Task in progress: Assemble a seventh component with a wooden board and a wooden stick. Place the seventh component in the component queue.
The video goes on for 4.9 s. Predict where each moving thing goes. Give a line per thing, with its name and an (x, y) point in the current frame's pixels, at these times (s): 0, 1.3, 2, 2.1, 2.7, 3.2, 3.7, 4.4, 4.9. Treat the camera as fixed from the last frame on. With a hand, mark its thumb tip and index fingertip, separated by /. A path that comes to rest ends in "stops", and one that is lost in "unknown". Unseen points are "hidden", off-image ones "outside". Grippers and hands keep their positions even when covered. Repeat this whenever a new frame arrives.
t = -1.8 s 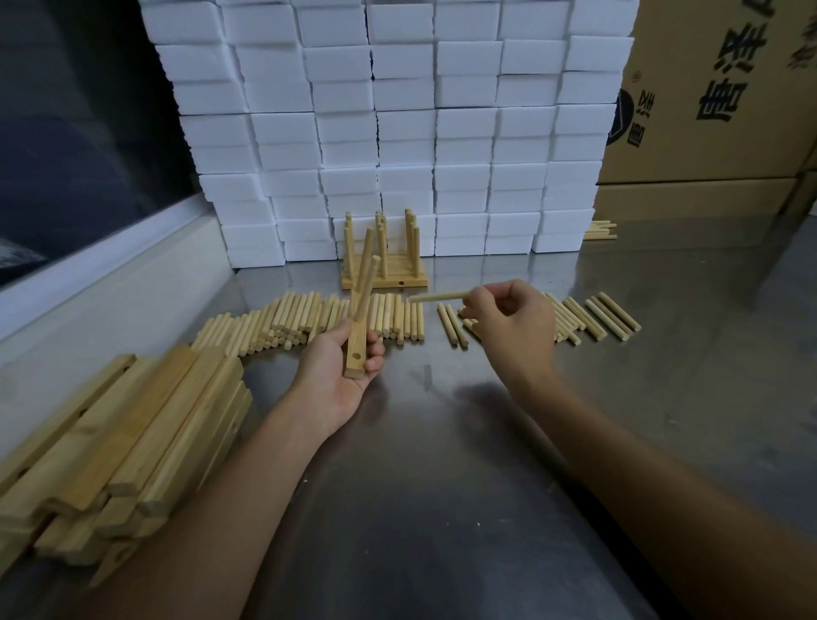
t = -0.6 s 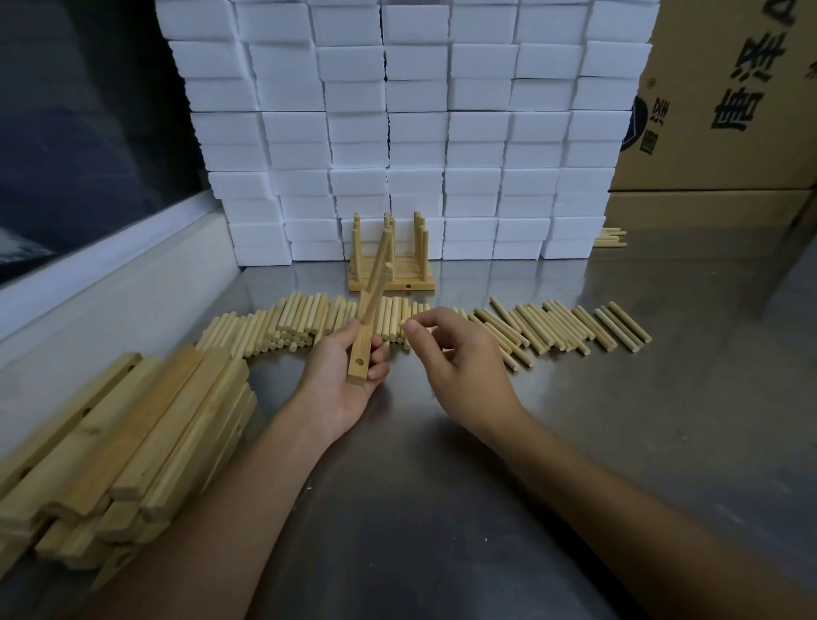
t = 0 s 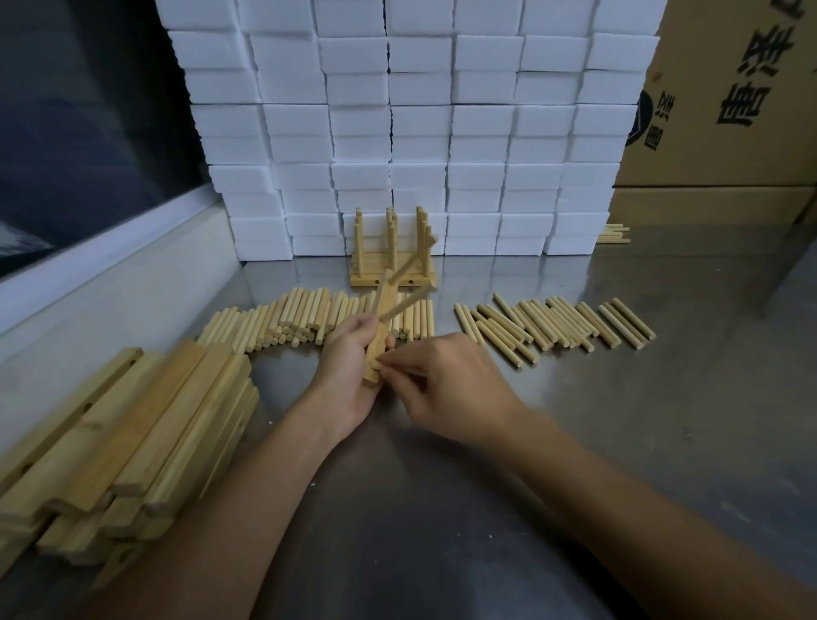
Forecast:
wooden board with two fitted sticks: (379, 330) (381, 324) (372, 317) (378, 319) (394, 274) (384, 281) (394, 285) stops
round wooden stick: (398, 371) (416, 357) (444, 304) (447, 305) (442, 241) (429, 255) stops
left hand: (374, 317)/(389, 317) (372, 321)/(385, 318) (385, 327)/(388, 316) (390, 327)/(389, 316) (392, 326)/(394, 324) (394, 329)/(398, 324) (394, 330)/(398, 326) (396, 290)/(396, 295) (257, 370)/(216, 321)
right hand: (385, 363)/(384, 377) (393, 362)/(382, 366) (411, 342)/(416, 344) (416, 344)/(421, 341) (433, 280)/(439, 279) (424, 286)/(432, 287) (440, 274)/(443, 270) (455, 315)/(453, 317) (455, 315)/(452, 313)

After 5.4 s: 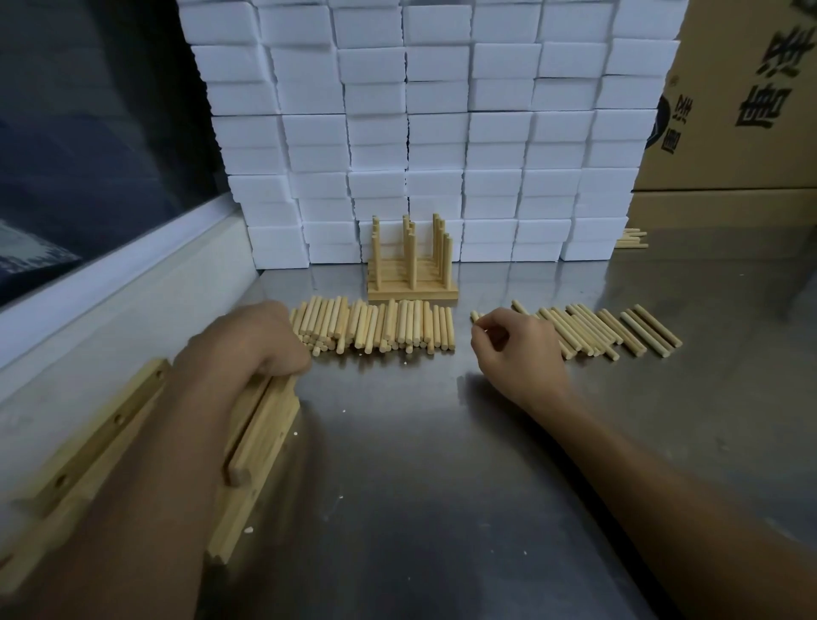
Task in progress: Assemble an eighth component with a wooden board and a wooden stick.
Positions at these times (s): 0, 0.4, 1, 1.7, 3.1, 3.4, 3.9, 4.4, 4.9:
wooden board with drilled holes: (262, 428) (284, 415) (332, 400) (399, 367) (405, 379) (407, 377) (408, 372) (404, 369) (408, 374)
round wooden stick: hidden hidden hidden hidden (482, 325) (481, 331) (473, 340) (463, 315) (455, 327)
left hand: (296, 372)/(279, 356) (300, 343)/(280, 339) (344, 331)/(334, 346) (430, 315)/(420, 287) (412, 344)/(423, 343) (413, 351)/(424, 351) (421, 342)/(429, 341) (421, 335)/(414, 318) (436, 346)/(433, 320)
right hand: (476, 326)/(474, 326) (479, 325)/(476, 326) (478, 325)/(475, 325) (479, 324)/(476, 324) (488, 328)/(489, 307) (480, 336)/(482, 338) (483, 337)/(491, 338) (473, 318)/(469, 313) (456, 322)/(457, 330)

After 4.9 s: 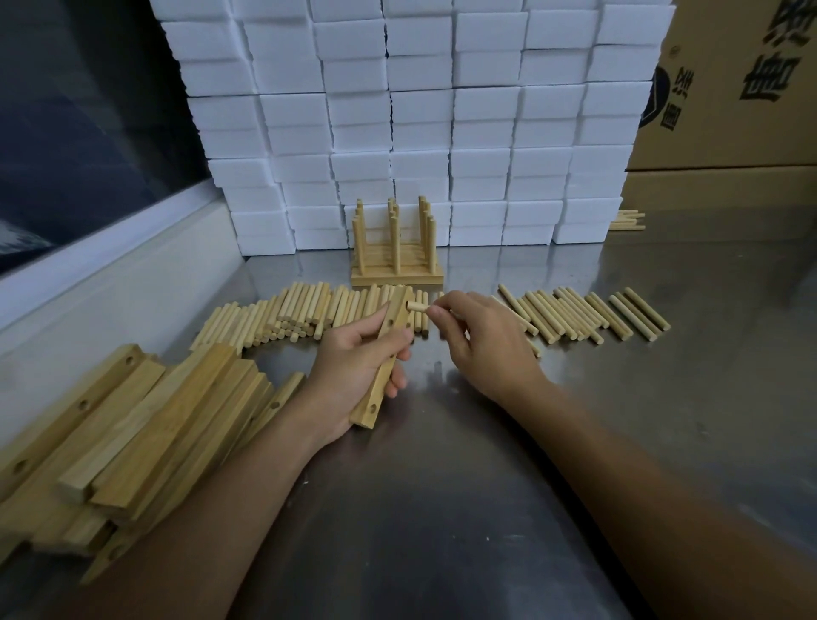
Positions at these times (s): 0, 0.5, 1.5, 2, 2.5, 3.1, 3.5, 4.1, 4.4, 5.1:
wooden board with drilled holes: (383, 359) (388, 354) (391, 354) (375, 341) (369, 340) (372, 340) (368, 328) (375, 332) (373, 321) (385, 304)
round wooden stick: (431, 311) (434, 315) (433, 317) (401, 268) (385, 263) (396, 261) (371, 250) (391, 255) (386, 242) (439, 276)
round wooden stick: hidden hidden (440, 307) (440, 307) (437, 309) (449, 302) (437, 305) (449, 313) (443, 304) (411, 327)
left hand: (410, 331)/(409, 304) (406, 345)/(398, 300) (412, 346)/(416, 305) (385, 327)/(389, 320) (374, 324)/(381, 318) (380, 332)/(386, 316) (371, 314)/(375, 300) (384, 326)/(382, 305) (385, 317)/(389, 301) (391, 336)/(393, 301)
right hand: (431, 306)/(435, 314) (436, 305)/(450, 324) (435, 309)/(443, 331) (467, 274)/(464, 287) (430, 328)/(439, 337) (462, 327)/(462, 312) (434, 300)/(448, 327) (428, 303)/(442, 322) (433, 295)/(435, 301) (411, 329)/(405, 320)

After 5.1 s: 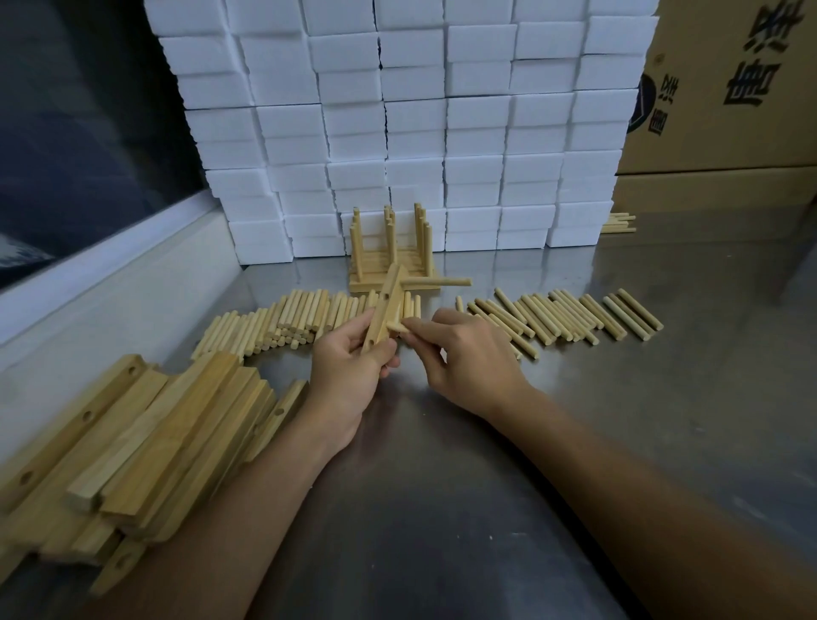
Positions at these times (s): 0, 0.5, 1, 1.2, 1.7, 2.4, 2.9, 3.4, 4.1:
wooden board with drilled holes: (384, 309) (393, 315) (393, 321) (392, 321) (396, 318) (397, 311) (358, 309) (357, 316) (360, 319)
round wooden stick: (437, 281) (451, 298) (445, 296) (444, 296) (450, 298) (450, 294) (398, 267) (363, 249) (363, 245)
round wooden stick: (411, 331) (413, 335) (414, 332) (413, 332) (415, 330) (413, 328) (401, 303) (369, 280) (369, 281)
round wooden stick: hidden hidden hidden hidden hidden (459, 306) (461, 310) (446, 319) (450, 296)
left hand: (390, 341)/(392, 306) (395, 356)/(389, 305) (392, 334)/(381, 303) (389, 328)/(384, 301) (390, 326)/(385, 299) (386, 324)/(395, 351) (356, 316)/(371, 331) (348, 311)/(372, 325) (351, 312)/(376, 325)
right hand: (410, 334)/(404, 325) (415, 336)/(416, 341) (413, 325)/(418, 339) (413, 324)/(421, 339) (417, 323)/(421, 339) (415, 320)/(427, 338) (465, 305)/(470, 303) (470, 322)/(472, 322) (474, 293)/(478, 287)

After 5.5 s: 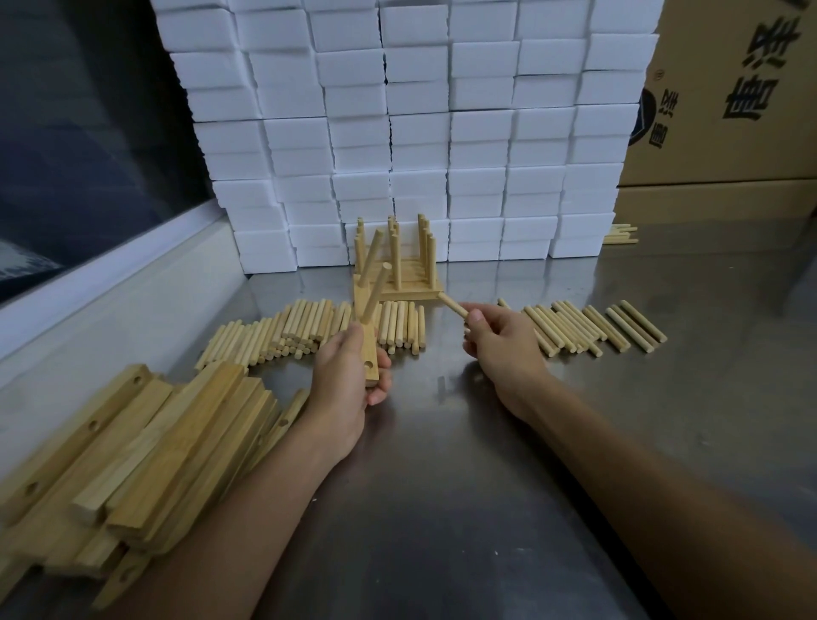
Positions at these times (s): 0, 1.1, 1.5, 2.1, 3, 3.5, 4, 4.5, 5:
wooden board with drilled holes: (366, 330) (367, 332) (363, 329) (367, 319) (361, 319) (368, 328) (361, 325) (459, 282) (488, 285)
round wooden stick: (370, 258) (384, 257) (392, 264) (413, 274) (387, 263) (360, 257) (347, 261) (446, 222) (458, 254)
round wooden stick: (375, 293) (383, 297) (396, 305) (413, 317) (393, 301) (400, 290) (392, 286) (484, 247) (487, 251)
round wooden stick: (460, 311) (397, 359) (392, 363) (395, 365) (407, 343) (439, 323) (436, 313) (525, 273) (521, 249)
left hand: (356, 324)/(381, 337) (353, 322)/(377, 334) (353, 323)/(371, 336) (363, 322)/(374, 333) (355, 319)/(375, 324) (389, 333)/(386, 329) stops
right hand: (473, 315)/(459, 307) (382, 358)/(396, 368) (380, 354)/(399, 361) (381, 362)/(405, 381) (388, 351)/(388, 358) (426, 319)/(428, 343) (404, 346)/(401, 343) (491, 298)/(492, 301) (515, 279)/(521, 285)

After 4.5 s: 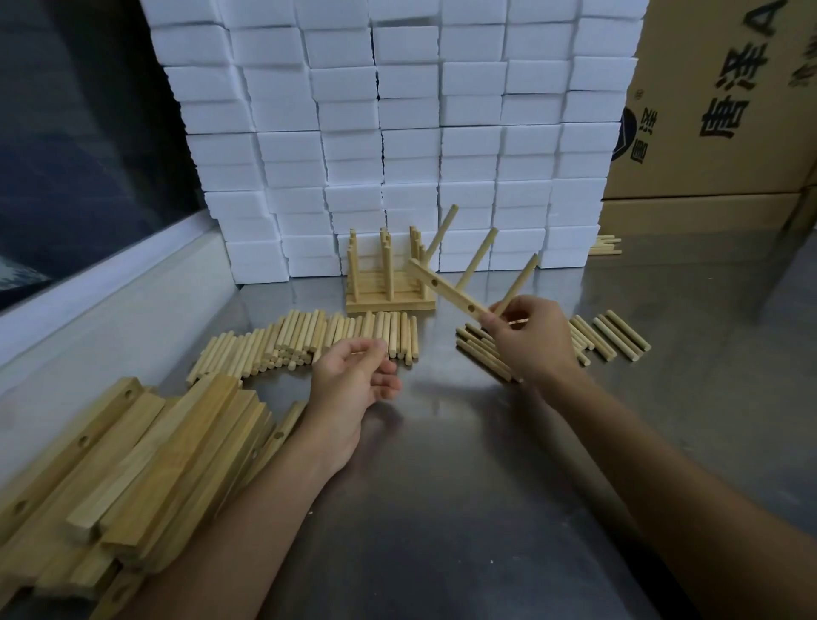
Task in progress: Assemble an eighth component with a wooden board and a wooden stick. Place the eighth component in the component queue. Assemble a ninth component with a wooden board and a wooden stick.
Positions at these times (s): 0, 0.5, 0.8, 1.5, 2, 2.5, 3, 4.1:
wooden board with drilled holes: (452, 294) (479, 296) (467, 286) (458, 275) (454, 273) (461, 277) stops
round wooden stick: (439, 235) (450, 265) (439, 255) (435, 250) stops
round wooden stick: (476, 260) (478, 263) (470, 256) (462, 248) stops
round wooden stick: (516, 285) (511, 261) (504, 256) (490, 245) stops
wooden board with drilled holes: (276, 436) (276, 436) (276, 436) (276, 436) (276, 436) (276, 436) (276, 436) (330, 442)
left hand: (382, 344)/(387, 348) (381, 349)/(389, 353) (383, 349)/(391, 352) (382, 349)/(391, 352) (382, 351)/(390, 354) (385, 354)/(394, 357) (364, 305)/(372, 311) (374, 401)/(382, 378)
right hand: (482, 309)/(483, 312) (505, 290)/(511, 295) (499, 284)/(504, 284) (476, 283)/(474, 278) (454, 267)/(460, 274) (465, 269)/(464, 274) (472, 317)/(469, 323) (478, 319)/(474, 320)

